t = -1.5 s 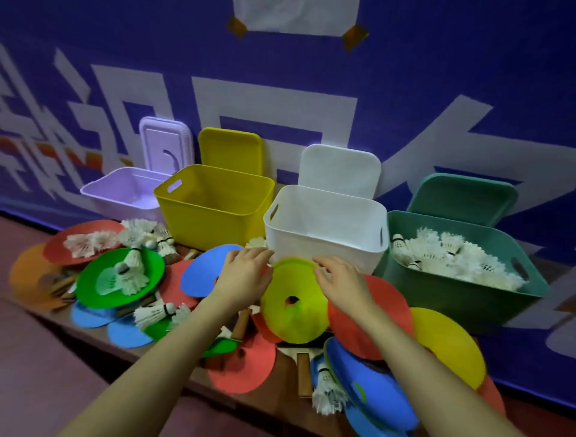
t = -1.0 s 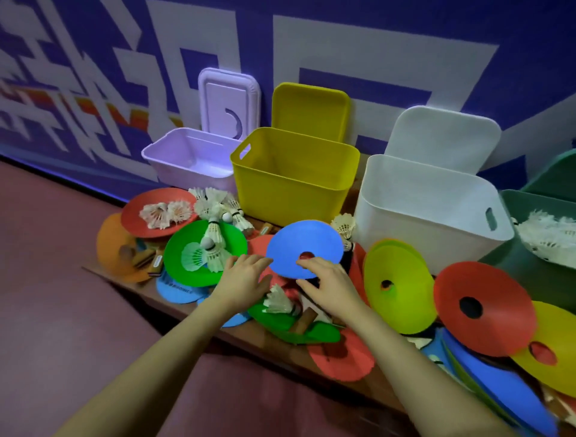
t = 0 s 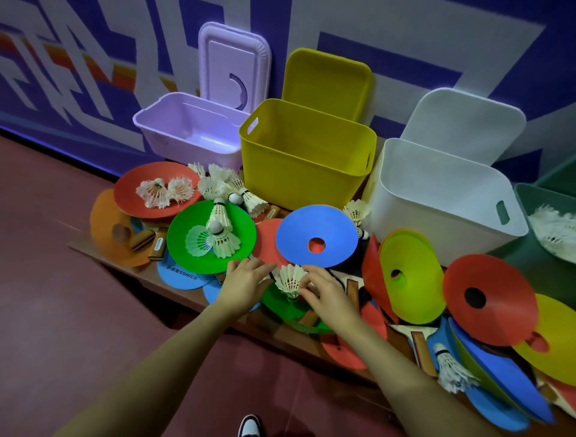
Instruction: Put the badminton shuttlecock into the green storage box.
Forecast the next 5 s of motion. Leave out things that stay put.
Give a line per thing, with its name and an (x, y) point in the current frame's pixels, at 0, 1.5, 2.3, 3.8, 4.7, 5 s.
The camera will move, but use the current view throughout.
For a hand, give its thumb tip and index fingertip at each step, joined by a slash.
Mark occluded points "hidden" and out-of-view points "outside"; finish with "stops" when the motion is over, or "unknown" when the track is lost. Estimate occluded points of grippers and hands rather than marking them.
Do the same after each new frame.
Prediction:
white feather shuttlecock: (269, 275) outside (557, 219) hidden hidden hidden
white feather shuttlecock: (290, 281) outside outside hidden hidden hidden
white feather shuttlecock: (223, 241) (223, 241) (223, 241) (223, 241) (221, 242) (241, 236)
left hand: (270, 285)/(273, 271) outside (560, 219)/(548, 200) (284, 215)/(278, 210) (200, 233)/(196, 215) (213, 234)/(214, 212)
right hand: (299, 289)/(303, 289) outside outside (327, 211)/(321, 200) (213, 226)/(213, 217) (232, 216)/(234, 208)

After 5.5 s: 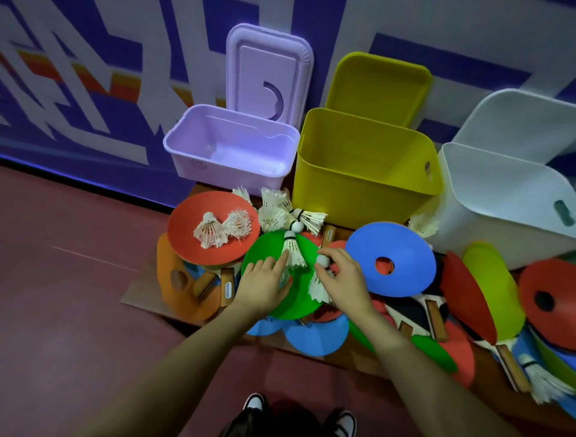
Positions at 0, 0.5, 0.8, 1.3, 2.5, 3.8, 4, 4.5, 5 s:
translucent plastic shuttlecock: (284, 279) (316, 273) (423, 280) outside outside hidden hidden hidden hidden
white feather shuttlecock: (320, 280) (388, 304) (522, 345) outside outside hidden hidden hidden hidden
left hand: (293, 275)/(286, 243) (332, 279)/(320, 248) (451, 297)/(434, 257) outside outside outside/(552, 267) (516, 298)/(487, 264) (328, 248)/(316, 226) (282, 229)/(271, 199)
right hand: (316, 264)/(315, 252) (372, 272)/(371, 260) (482, 301)/(481, 285) outside outside outside (535, 301)/(520, 280) (366, 258)/(362, 237) (287, 272)/(291, 231)

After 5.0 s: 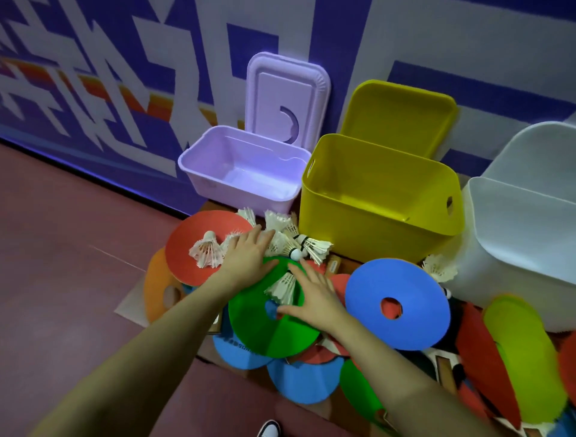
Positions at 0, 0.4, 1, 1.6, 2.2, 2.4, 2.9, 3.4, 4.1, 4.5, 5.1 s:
white feather shuttlecock: (284, 287) (295, 284) (407, 303) outside outside outside hidden hidden hidden hidden hidden
white feather shuttlecock: (283, 245) (283, 244) (374, 256) outside outside outside hidden hidden hidden hidden hidden
left hand: (279, 257)/(271, 224) (279, 256)/(275, 228) (387, 279)/(375, 241) outside outside outside outside outside outside (473, 330)/(436, 286) (246, 247)/(243, 230)
right hand: (277, 304)/(289, 259) (286, 299)/(297, 263) (399, 331)/(414, 284) outside outside outside outside outside outside (509, 333)/(499, 304) (281, 253)/(284, 232)

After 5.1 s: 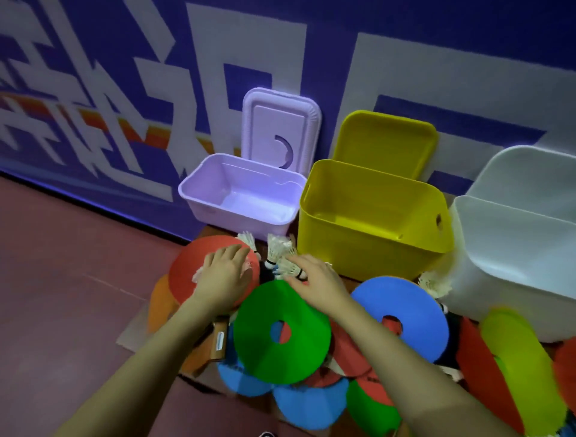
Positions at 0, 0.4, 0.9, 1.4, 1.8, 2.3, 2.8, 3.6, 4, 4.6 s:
frayed white shuttlecock: (199, 275) (215, 269) (218, 269) (236, 255) (339, 264) outside outside outside outside outside
frayed white shuttlecock: (238, 268) (238, 268) (241, 267) (275, 265) (407, 303) outside outside outside outside outside
left hand: (250, 271)/(246, 254) (222, 275)/(216, 260) (229, 268)/(217, 257) (246, 270)/(239, 253) (368, 297)/(351, 269) outside outside outside outside outside
right hand: (284, 275)/(285, 255) (228, 288)/(226, 249) (240, 271)/(239, 253) (276, 271)/(273, 252) (417, 316)/(408, 287) outside outside outside outside outside

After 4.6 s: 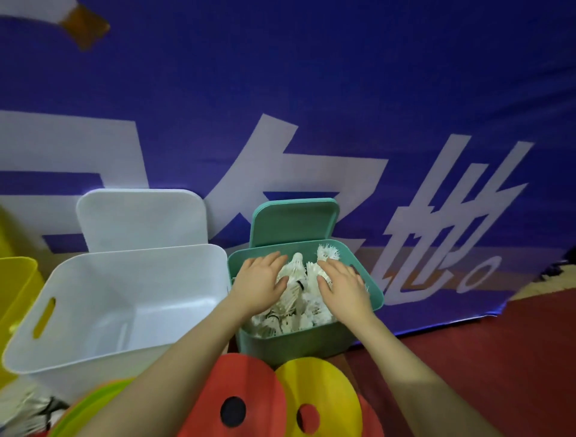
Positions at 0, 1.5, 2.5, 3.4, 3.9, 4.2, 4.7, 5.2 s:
ragged white shuttlecock: outside outside outside outside outside outside outside (101, 398)
left hand: (289, 272)/(289, 249) outside outside outside outside outside outside outside
right hand: (320, 274)/(319, 257) outside outside outside outside outside outside outside/(183, 428)

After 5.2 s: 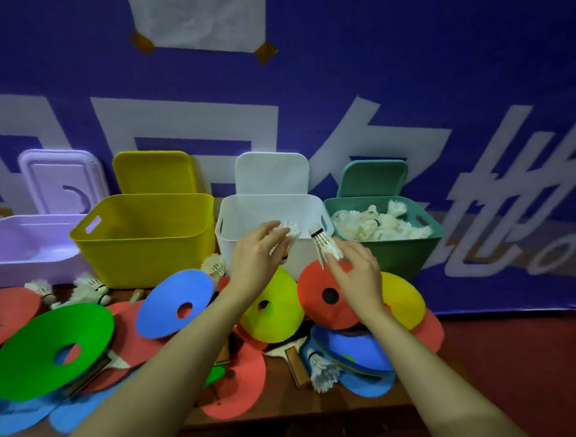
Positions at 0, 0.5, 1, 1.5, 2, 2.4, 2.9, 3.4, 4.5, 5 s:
white feather shuttlecock: (325, 244) (383, 204) (388, 227) (390, 235) (390, 235) hidden hidden hidden hidden hidden
ragged white shuttlecock: (287, 232) (356, 203) (369, 223) (368, 226) (368, 226) hidden hidden hidden hidden hidden
white feather shuttlecock: (41, 291) (41, 291) (41, 291) (41, 291) (41, 291) (41, 291) (41, 291) (41, 291) (45, 290) (54, 294)
left hand: (287, 238)/(286, 234) (356, 204)/(358, 199) (374, 222)/(373, 213) (380, 232)/(377, 217) (378, 230)/(372, 217) (360, 231)/(348, 225) (253, 271)/(251, 260) (128, 310)/(129, 299) (32, 284)/(33, 277) (31, 277)/(34, 279)
right hand: (329, 254)/(331, 241) (387, 210)/(391, 201) (390, 224)/(388, 219) (397, 231)/(391, 225) (398, 227)/(393, 216) (382, 229)/(375, 219) (292, 264)/(287, 253) (174, 286)/(171, 273) (67, 291)/(68, 284) (68, 292)/(73, 290)

